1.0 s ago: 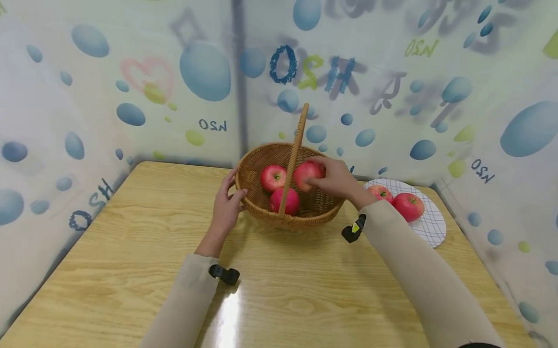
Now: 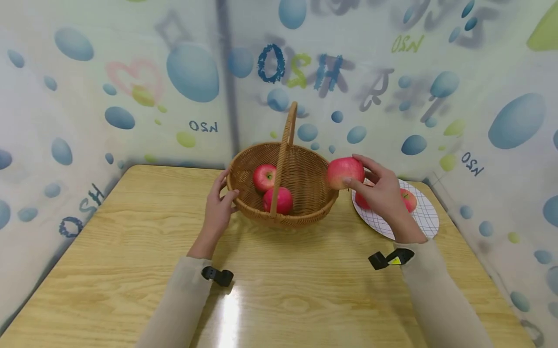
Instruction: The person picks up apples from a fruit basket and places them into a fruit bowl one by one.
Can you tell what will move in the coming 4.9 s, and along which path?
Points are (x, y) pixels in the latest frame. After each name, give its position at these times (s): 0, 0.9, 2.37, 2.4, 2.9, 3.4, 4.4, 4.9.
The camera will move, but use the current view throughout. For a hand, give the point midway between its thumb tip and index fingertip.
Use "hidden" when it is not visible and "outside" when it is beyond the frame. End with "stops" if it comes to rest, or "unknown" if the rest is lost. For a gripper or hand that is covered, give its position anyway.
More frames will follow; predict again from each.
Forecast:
red-yellow apple: (345, 173) (392, 188) (440, 203) (439, 204) (435, 210) stops
right hand: (344, 167) (395, 180) (441, 197) (441, 197) (436, 202) stops

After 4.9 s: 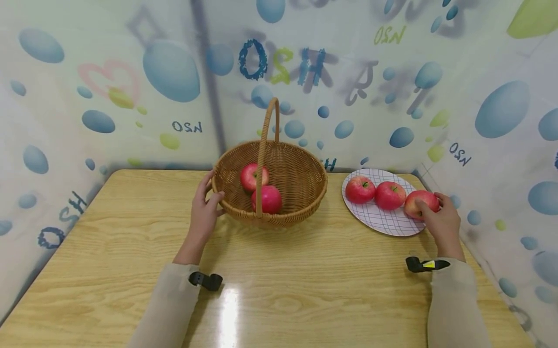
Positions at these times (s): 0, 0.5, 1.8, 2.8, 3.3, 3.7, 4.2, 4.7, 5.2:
right hand: (426, 197) (427, 196) (434, 184) (374, 170) (345, 167) (319, 163) (289, 163) (274, 173) (264, 178)

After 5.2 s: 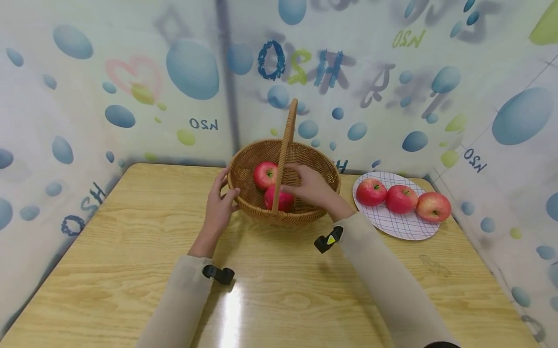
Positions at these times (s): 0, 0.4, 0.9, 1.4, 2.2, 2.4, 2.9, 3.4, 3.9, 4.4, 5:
deep pink-red apple: (279, 198) (279, 198) (278, 197) (277, 197) (279, 196) (279, 195) (281, 191) (290, 186) (305, 184) (333, 183) (370, 189)
right hand: (278, 177) (272, 184) (270, 195) (269, 196) (270, 198) (270, 198) (272, 196) (281, 186) (297, 182) (327, 182) (367, 186)

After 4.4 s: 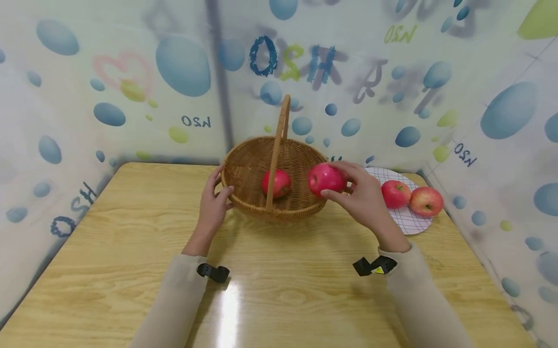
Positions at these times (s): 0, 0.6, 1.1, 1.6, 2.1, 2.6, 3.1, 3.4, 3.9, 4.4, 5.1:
deep pink-red apple: (326, 180) (364, 185) (376, 190) (377, 200) (378, 204) stops
right hand: (320, 179) (360, 182) (373, 184) (373, 195) (373, 198) (373, 201) (373, 200) (373, 201) (376, 199) (376, 195) (352, 186)

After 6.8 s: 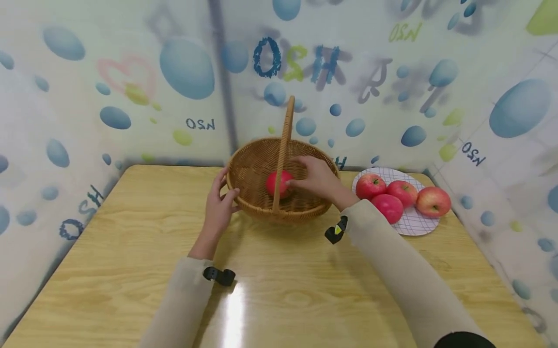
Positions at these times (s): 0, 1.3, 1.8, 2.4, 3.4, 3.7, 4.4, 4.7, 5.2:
red apple: (280, 185) (280, 183) (280, 184) (287, 179) (330, 181) (347, 186) (386, 203) (407, 208) (423, 207)
right hand: (283, 172) (272, 181) (271, 184) (277, 181) (324, 178) (340, 182) (381, 199) (403, 202) (420, 200)

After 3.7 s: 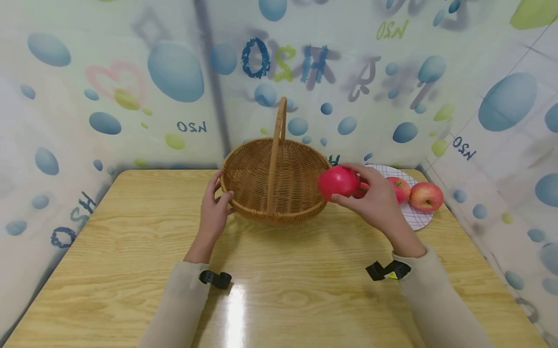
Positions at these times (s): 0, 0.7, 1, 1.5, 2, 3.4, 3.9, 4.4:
red apple: (338, 184) (378, 200) (399, 204) (415, 202) (419, 207) (413, 211) stops
right hand: (332, 180) (372, 196) (395, 198) (412, 196) (417, 203) (408, 206) stops

